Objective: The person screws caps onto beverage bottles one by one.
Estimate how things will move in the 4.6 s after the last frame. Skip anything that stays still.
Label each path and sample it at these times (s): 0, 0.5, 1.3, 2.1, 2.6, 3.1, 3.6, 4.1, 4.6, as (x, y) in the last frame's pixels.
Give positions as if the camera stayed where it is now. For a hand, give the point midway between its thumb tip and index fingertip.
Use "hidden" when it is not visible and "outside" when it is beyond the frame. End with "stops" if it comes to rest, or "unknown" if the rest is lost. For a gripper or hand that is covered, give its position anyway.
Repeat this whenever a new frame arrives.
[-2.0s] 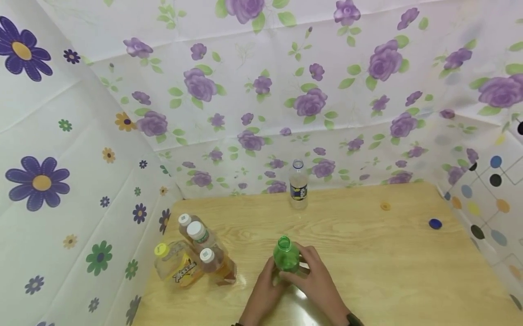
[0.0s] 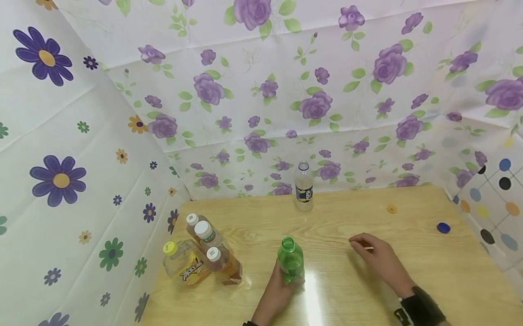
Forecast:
green plastic soda bottle: (291, 261) (291, 261) (291, 262) (293, 261) (294, 260) (294, 260) (294, 260) (297, 260) (302, 263)
yellow bottle cap: (392, 209) (392, 209) hidden hidden (370, 236) (351, 231) (345, 232) (320, 228) (297, 240)
left hand: (292, 259) (291, 258) (290, 260) (293, 259) (293, 259) (293, 260) (293, 259) (296, 261) (303, 262)
right hand: (345, 239) (368, 225) (380, 208) (385, 218) (361, 231) (345, 229) (337, 227) (313, 226) (296, 238)

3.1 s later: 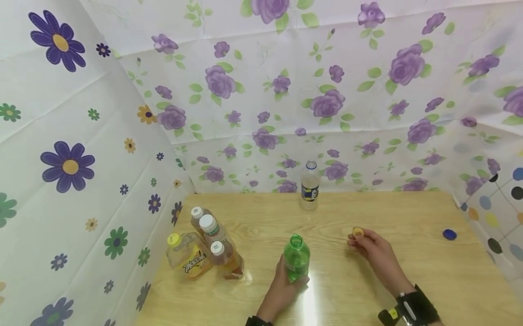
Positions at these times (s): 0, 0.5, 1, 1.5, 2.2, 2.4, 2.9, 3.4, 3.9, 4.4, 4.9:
yellow bottle cap: (358, 233) (352, 234) (329, 229) (306, 239) stops
left hand: (296, 258) (296, 258) (300, 260) (306, 261) stops
right hand: (350, 230) (343, 228) (319, 226) (302, 237) (299, 242) (299, 241) (299, 241) (298, 244) (300, 249) (293, 246) (296, 246)

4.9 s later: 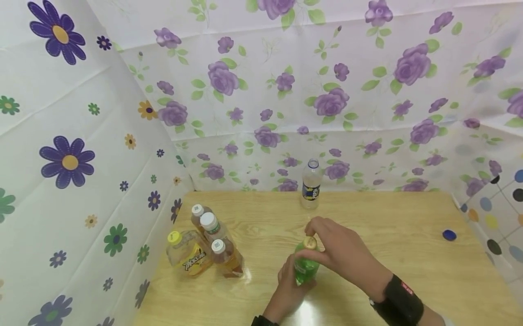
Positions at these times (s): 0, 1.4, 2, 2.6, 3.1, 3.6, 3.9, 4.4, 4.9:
yellow bottle cap: (310, 243) hidden hidden hidden (322, 244) (324, 235) (328, 239) (328, 232) (326, 241)
right hand: (299, 245) (303, 241) (300, 240) (308, 242) (308, 243) (314, 233) (313, 236) (317, 230) (316, 238)

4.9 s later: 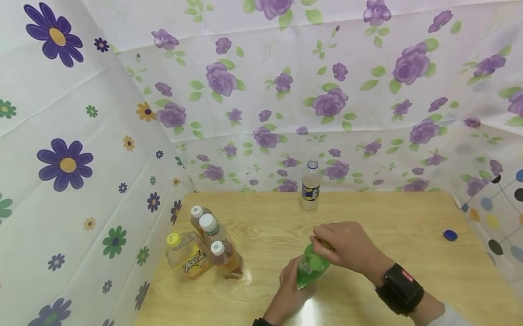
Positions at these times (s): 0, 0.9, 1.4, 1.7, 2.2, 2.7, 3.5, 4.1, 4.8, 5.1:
yellow bottle cap: (325, 243) (329, 237) (324, 245) (326, 241) (328, 239) (333, 235) (336, 235) hidden hidden hidden
left hand: (308, 267) (309, 268) (309, 269) (308, 268) (308, 268) (309, 268) (308, 269) (305, 265) (300, 259) (299, 258)
right hand: (315, 239) (319, 235) (311, 243) (316, 237) (317, 236) (323, 232) (325, 230) (326, 242) (322, 234) (319, 233)

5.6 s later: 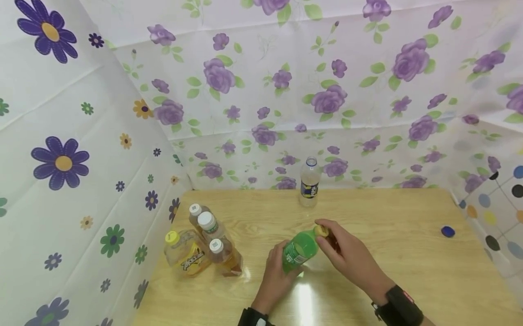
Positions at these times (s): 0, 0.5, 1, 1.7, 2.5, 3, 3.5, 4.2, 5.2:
green plastic soda bottle: (300, 250) (297, 249) (286, 249) (277, 252) (266, 247) (266, 247) (266, 246) (259, 247) (254, 245)
yellow bottle cap: (321, 231) (315, 228) (291, 231) (275, 235) (262, 228) (261, 228) (262, 228) (252, 229) (245, 225)
clear bottle with dark blue label: (310, 183) (310, 183) (310, 183) (310, 183) (310, 183) (307, 182) (308, 187) (324, 212) (327, 223)
left hand: (294, 251) (291, 250) (284, 251) (279, 251) (267, 249) (267, 249) (267, 249) (262, 252) (255, 255)
right hand: (313, 229) (312, 227) (322, 212) (322, 184) (316, 175) (309, 179) (307, 186) (320, 206) (321, 217)

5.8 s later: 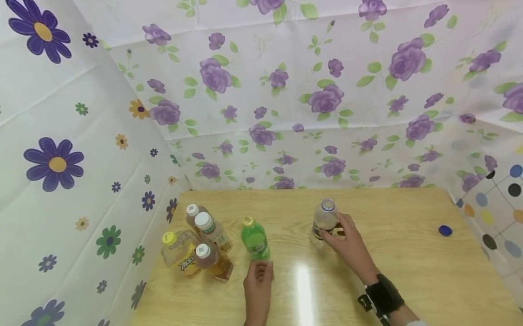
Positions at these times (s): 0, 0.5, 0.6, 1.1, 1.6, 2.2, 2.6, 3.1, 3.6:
clear bottle with dark blue label: (324, 223) (319, 228) (318, 230) (311, 237) (298, 249) (294, 253) stops
left hand: (267, 259) (283, 262) (285, 263) (304, 262) (292, 257) stops
right hand: (319, 219) (314, 225) (312, 227) (307, 233) (294, 246) (293, 250) (322, 231) (365, 216) (407, 223)

